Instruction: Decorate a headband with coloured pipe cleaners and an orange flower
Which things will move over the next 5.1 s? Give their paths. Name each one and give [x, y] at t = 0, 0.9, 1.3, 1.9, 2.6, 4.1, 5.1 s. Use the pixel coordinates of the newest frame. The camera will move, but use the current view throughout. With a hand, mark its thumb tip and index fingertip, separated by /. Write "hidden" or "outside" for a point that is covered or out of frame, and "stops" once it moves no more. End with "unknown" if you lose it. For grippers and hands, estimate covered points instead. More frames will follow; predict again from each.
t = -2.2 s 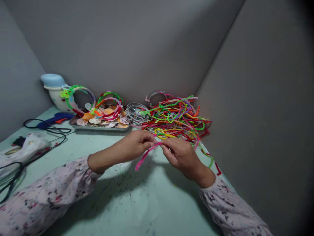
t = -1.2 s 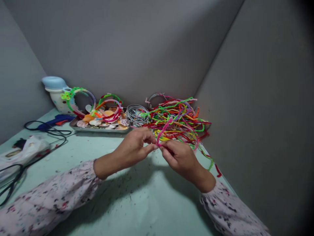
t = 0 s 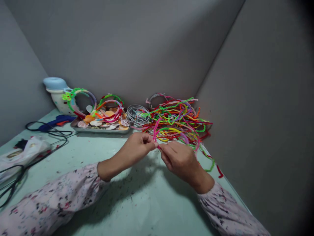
pipe-cleaner-wrapped headband: [171, 133] [172, 134] [171, 132] [174, 129] [174, 128] [172, 134] [173, 129]
pink pipe cleaner: [156, 129] [158, 129] [157, 131] [158, 133] [158, 133] [154, 140] [147, 154]
left hand: [157, 143]/[154, 149] [157, 143]/[161, 141] [159, 143]/[162, 140] [160, 142]/[160, 143] [160, 142]/[158, 144] [159, 142]/[162, 142] [157, 142]/[159, 148]
right hand: [163, 151]/[162, 152] [165, 148]/[161, 147] stops

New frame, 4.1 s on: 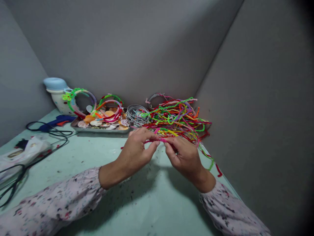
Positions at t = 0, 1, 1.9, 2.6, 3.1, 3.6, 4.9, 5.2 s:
pipe-cleaner-wrapped headband: [171, 134] [172, 129] [169, 136] [170, 137] [170, 131] [172, 128] [175, 126] [175, 126]
pink pipe cleaner: [153, 140] [146, 154] [150, 146] [151, 129] [151, 128] [152, 129] [160, 142] [159, 144]
left hand: [158, 142]/[161, 143] [156, 142]/[158, 148] [161, 143]/[159, 143] [158, 142]/[156, 146] [156, 142]/[156, 147] [157, 144]/[151, 149] [158, 141]/[156, 146] [157, 142]/[154, 150]
right hand: [166, 145]/[163, 144] [165, 147]/[162, 145] [165, 147]/[161, 146] [163, 148]/[161, 149] [164, 150]/[163, 151] [164, 151]/[161, 148] stops

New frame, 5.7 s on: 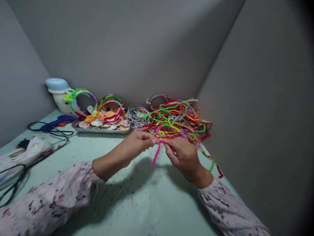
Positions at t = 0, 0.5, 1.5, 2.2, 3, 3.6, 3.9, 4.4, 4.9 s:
pipe-cleaner-wrapped headband: [171, 130] [168, 136] [161, 145] [162, 142] [162, 144] [160, 145] [153, 134] stops
pink pipe cleaner: [157, 153] [161, 160] [161, 131] [170, 125] [170, 129] [171, 129] [162, 119] stops
red and yellow handled scissors: hidden hidden [198, 165] [198, 165] [198, 165] [198, 165] [185, 161] [178, 160] [182, 145]
left hand: [159, 142]/[158, 147] [158, 144]/[160, 144] [158, 141]/[155, 145] [161, 131]/[161, 134] [162, 135]/[165, 137] [161, 130]/[161, 133] [155, 121]/[155, 123] stops
right hand: [167, 146]/[163, 144] [165, 147]/[161, 147] [160, 148]/[157, 149] [165, 135]/[163, 135] [167, 127]/[165, 136] [167, 129]/[164, 134] [185, 157]/[182, 152] [184, 161]/[178, 157] [180, 150]/[173, 142]

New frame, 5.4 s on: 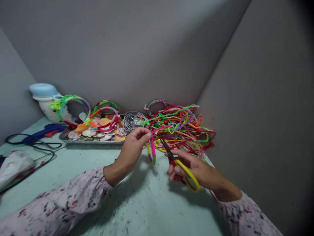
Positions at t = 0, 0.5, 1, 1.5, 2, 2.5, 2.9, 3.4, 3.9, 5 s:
pipe-cleaner-wrapped headband: [152, 149] [158, 156] [163, 158] [163, 161] [163, 163] [163, 163] [163, 163] [162, 162] [162, 164] [163, 151]
pink pipe cleaner: [161, 129] [167, 133] [173, 139] [175, 142] [175, 143] [174, 141] [173, 138] [172, 139] [170, 133] [185, 159]
red and yellow handled scissors: [179, 167] [177, 163] [174, 167] [174, 168] [175, 169] [175, 168] [175, 169] [176, 169] [179, 168] [197, 183]
left hand: [152, 134]/[152, 134] [157, 139]/[157, 140] [162, 146]/[163, 147] [163, 148]/[162, 150] [163, 149]/[164, 151] [163, 150]/[164, 151] [162, 151]/[163, 151] [163, 150]/[165, 151] [163, 149]/[163, 151] [161, 143]/[161, 146]
right hand: [173, 168]/[165, 155] [167, 163]/[164, 153] [169, 166]/[165, 152] [163, 165]/[164, 154] [163, 167]/[164, 156] [162, 167]/[163, 157] [162, 166]/[163, 158] [162, 167]/[165, 157] [165, 164]/[169, 161] [160, 164]/[158, 168]

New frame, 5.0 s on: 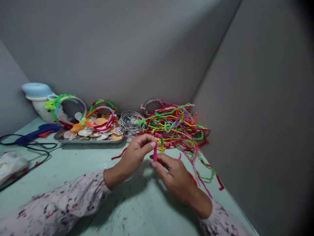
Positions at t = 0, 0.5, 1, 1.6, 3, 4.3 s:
pipe-cleaner-wrapped headband: [158, 151] [167, 146] [170, 148] [170, 148] [164, 139] [144, 139]
left hand: [156, 143]/[156, 145] [154, 147]/[154, 149] [154, 147]/[153, 150] [150, 151]/[148, 155] [153, 148]/[154, 148] [141, 162]/[141, 164]
right hand: [155, 163]/[153, 166] [156, 165]/[154, 167] [156, 165]/[155, 169] [157, 165]/[157, 168] [163, 158]/[161, 159] [150, 162]/[149, 168]

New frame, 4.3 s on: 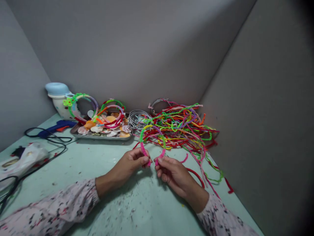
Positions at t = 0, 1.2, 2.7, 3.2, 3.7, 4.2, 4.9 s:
left hand: [150, 157]/[150, 160] [153, 165]/[150, 163] [156, 172]/[151, 168] [155, 167]/[157, 167] [158, 170]/[153, 179] [156, 167]/[156, 176] [155, 168]/[157, 166]
right hand: [159, 158]/[157, 164] [164, 154]/[159, 156] [166, 155]/[164, 161] [164, 154]/[164, 160] [161, 156]/[161, 162] [164, 155]/[162, 162] [166, 155]/[167, 161]

